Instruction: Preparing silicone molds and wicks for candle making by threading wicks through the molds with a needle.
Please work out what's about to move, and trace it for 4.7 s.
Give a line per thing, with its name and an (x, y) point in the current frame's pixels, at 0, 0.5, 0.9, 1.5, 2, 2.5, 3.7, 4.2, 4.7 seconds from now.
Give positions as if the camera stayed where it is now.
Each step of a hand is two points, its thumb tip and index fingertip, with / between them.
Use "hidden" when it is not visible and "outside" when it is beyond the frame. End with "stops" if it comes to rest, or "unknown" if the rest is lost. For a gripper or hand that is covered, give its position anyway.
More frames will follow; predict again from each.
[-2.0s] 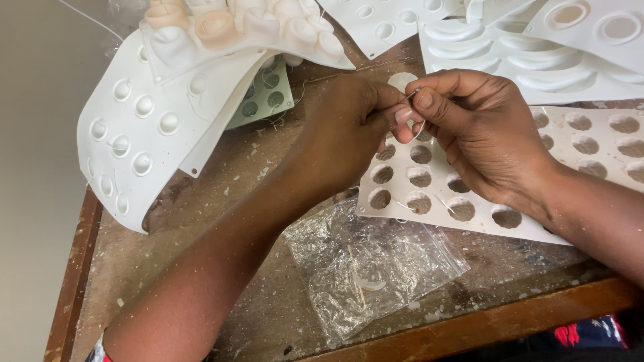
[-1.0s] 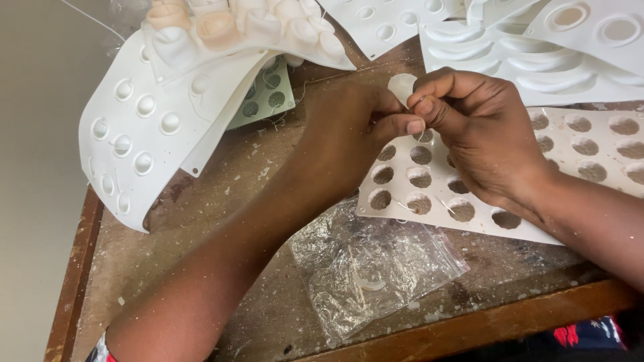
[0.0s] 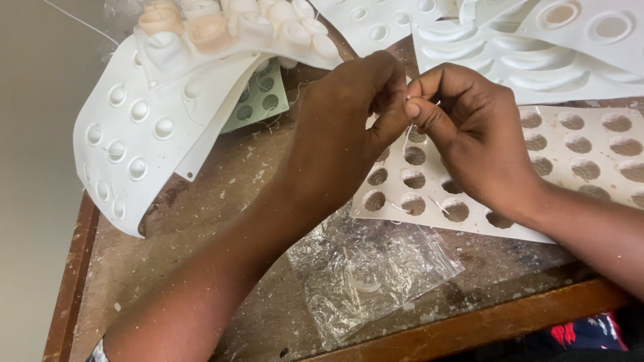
beige silicone mold with pinecone cavities: (529, 168) (529, 168) (529, 168) (529, 168) (529, 168) (529, 168) (529, 168) (516, 177) (555, 138)
long metal needle: (406, 126) (405, 136) (406, 132) (407, 138) (422, 165) (442, 142) (446, 37) (566, 137) (530, 230)
short white wick: (411, 126) (419, 126) (421, 124) (414, 118) (405, 98) (372, 81) (442, 120) (570, 257) (555, 307)
left hand: (420, 102)/(393, 94) (396, 95)/(390, 99) (408, 93)/(394, 94) (399, 91)/(397, 90) (409, 117)/(406, 122) (387, 97)/(392, 110) (386, 222)/(440, 195) (474, 235)/(483, 214) (488, 144)/(487, 163)
right hand: (409, 107)/(402, 105) (413, 102)/(401, 111) (409, 102)/(399, 110) (404, 103)/(398, 116) (412, 89)/(415, 88) (406, 112)/(408, 99) (437, 60)/(425, 36) (561, 185)/(551, 141) (546, 278)/(533, 233)

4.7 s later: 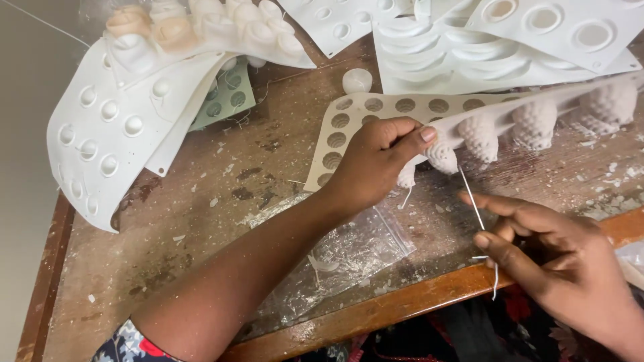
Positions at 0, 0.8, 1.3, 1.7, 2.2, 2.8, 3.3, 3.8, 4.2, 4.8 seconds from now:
beige silicone mold with pinecone cavities: (468, 119) (466, 121) (466, 130) (467, 135) (465, 137) (476, 140) (456, 143) (459, 147) stops
long metal needle: (475, 208) (466, 201) (468, 205) (466, 206) (463, 203) (461, 180) stops
short white wick: (495, 274) (487, 268) (486, 270) (487, 270) (479, 265) (467, 236) hidden hidden hidden hidden
left hand: (432, 131)/(435, 150) (438, 133)/(440, 152) (447, 145)/(449, 131) (430, 152)/(444, 142) (440, 166)/(455, 154) (446, 167)/(455, 150) (466, 182)/(467, 165) (444, 199)/(451, 183) (447, 196)/(445, 187) (456, 194)/(444, 186)
right hand: (488, 249)/(478, 211) (477, 242)/(468, 201) (478, 240)/(465, 203) (475, 238)/(465, 205) (469, 230)/(463, 200) (463, 203)/(472, 181) (512, 157)/(505, 144) (478, 181)/(464, 168) (470, 190)/(455, 181) (467, 192)/(455, 185)

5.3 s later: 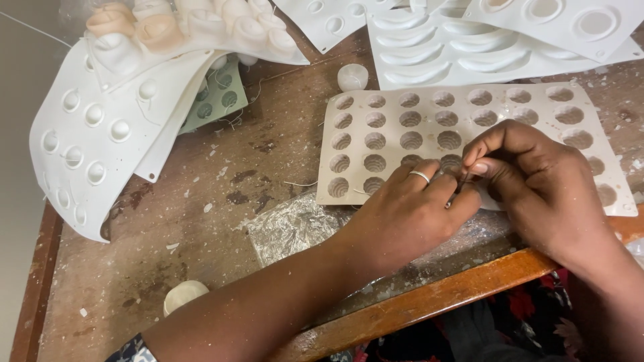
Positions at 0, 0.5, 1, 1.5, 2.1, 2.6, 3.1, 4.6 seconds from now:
beige silicone mold with pinecone cavities: (463, 143) (458, 148) (434, 153) stops
long metal needle: (464, 179) (526, 128) (492, 125) (377, 96) (361, 95) (338, 118) (323, 135) (366, 123)
short white wick: hidden hidden hidden hidden hidden hidden (361, 106) (373, 99)
left hand: (440, 208)/(459, 195) (453, 207)/(456, 195) (462, 149)/(457, 132) (390, 26)/(393, 55) (374, 22)/(380, 30) (320, 24)/(330, 34) (348, 105)/(345, 94) (376, 106)/(375, 106)
right hand: (476, 166)/(470, 162) (592, 104)/(576, 114) (525, 120)/(519, 123) (397, 182)/(350, 172) (309, 182)/(326, 175) (297, 155)/(306, 172) (369, 107)/(365, 129) (378, 92)/(376, 89)

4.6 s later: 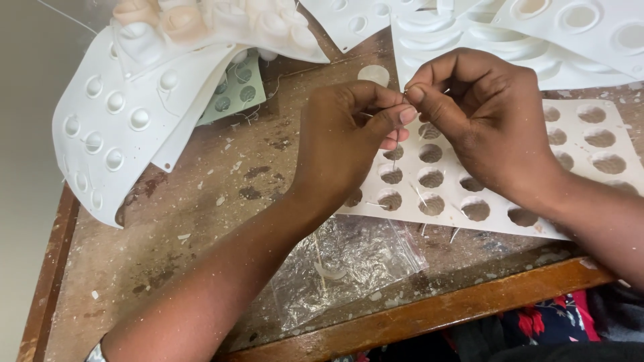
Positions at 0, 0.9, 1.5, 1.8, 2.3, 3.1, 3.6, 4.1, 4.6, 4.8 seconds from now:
beige silicone mold with pinecone cavities: (483, 163) (483, 163) (483, 163) (483, 163) (483, 163) (483, 163) (483, 163) (483, 163) (483, 163) (511, 143)
long metal needle: (399, 126) (393, 139) (404, 134) (409, 130) (392, 143) (385, 145) (382, 146) (363, 169) (573, 97) (589, 202)
short white wick: (409, 101) (415, 116) (410, 122) (416, 104) (408, 124) (411, 106) (410, 100) (505, 149) (608, 203) (623, 294)
left hand: (411, 108)/(409, 108) (409, 111)/(404, 108) (419, 111)/(399, 97) (411, 95)/(407, 88) (421, 90)/(398, 92) (399, 105)/(400, 98) (403, 111)/(404, 109) (394, 109)/(395, 123) (509, 233)/(505, 209) (506, 220)/(519, 205)
right hand: (415, 94)/(412, 90) (417, 99)/(410, 98) (418, 102)/(414, 102) (419, 100)/(420, 100) (412, 107)/(407, 109) (411, 111)/(418, 104) (427, 99)/(426, 94) (394, 151)/(383, 142) (581, 129)/(586, 124) (605, 230)/(612, 225)

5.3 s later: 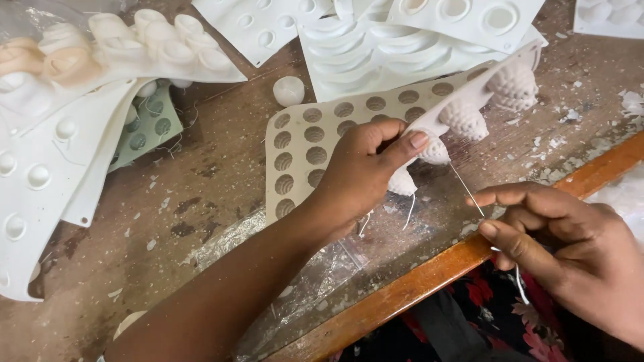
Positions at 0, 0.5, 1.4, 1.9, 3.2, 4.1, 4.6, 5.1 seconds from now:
beige silicone mold with pinecone cavities: (402, 126) (400, 128) (396, 138) (401, 142) (385, 148) stops
long metal needle: (470, 194) (463, 192) (462, 191) (455, 189) hidden (457, 159) (487, 133) hidden
short white wick: (518, 279) (509, 270) (516, 278) (494, 271) hidden hidden (432, 182) (430, 219)
left hand: (426, 140)/(424, 160) (424, 138)/(424, 157) (423, 160)/(433, 148) (418, 169)/(440, 147) (411, 204)/(429, 187) (408, 210)/(417, 203) (400, 206)/(418, 195) (457, 196)/(464, 180)
right hand: (490, 231)/(483, 199) (479, 225)/(473, 192) (479, 223)/(471, 194) (463, 211)/(470, 188) (447, 173)/(442, 166) (473, 140)/(468, 140) (526, 110)/(512, 113) (477, 147)/(456, 156)

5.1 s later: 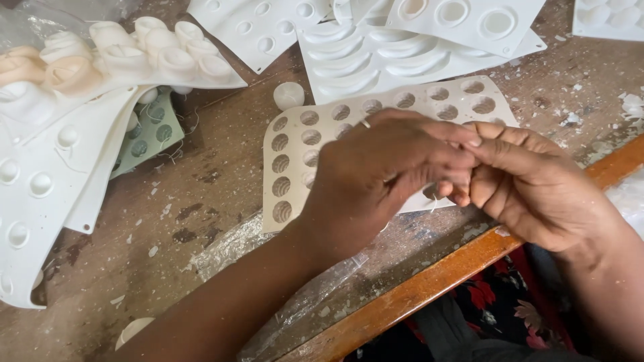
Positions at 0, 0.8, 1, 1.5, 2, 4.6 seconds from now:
green silicone mold: (151, 131) (151, 131) (131, 134) (127, 123) stops
left hand: (460, 180)/(465, 164) (35, 35)/(69, 68) (37, 29)/(73, 71) (77, 8)/(106, 35) (195, 64)/(202, 72) outside
right hand: (477, 139)/(457, 148) (182, 139)/(172, 134) (173, 142)/(159, 138) (224, 96)/(219, 116) (319, 211)/(277, 158) unknown

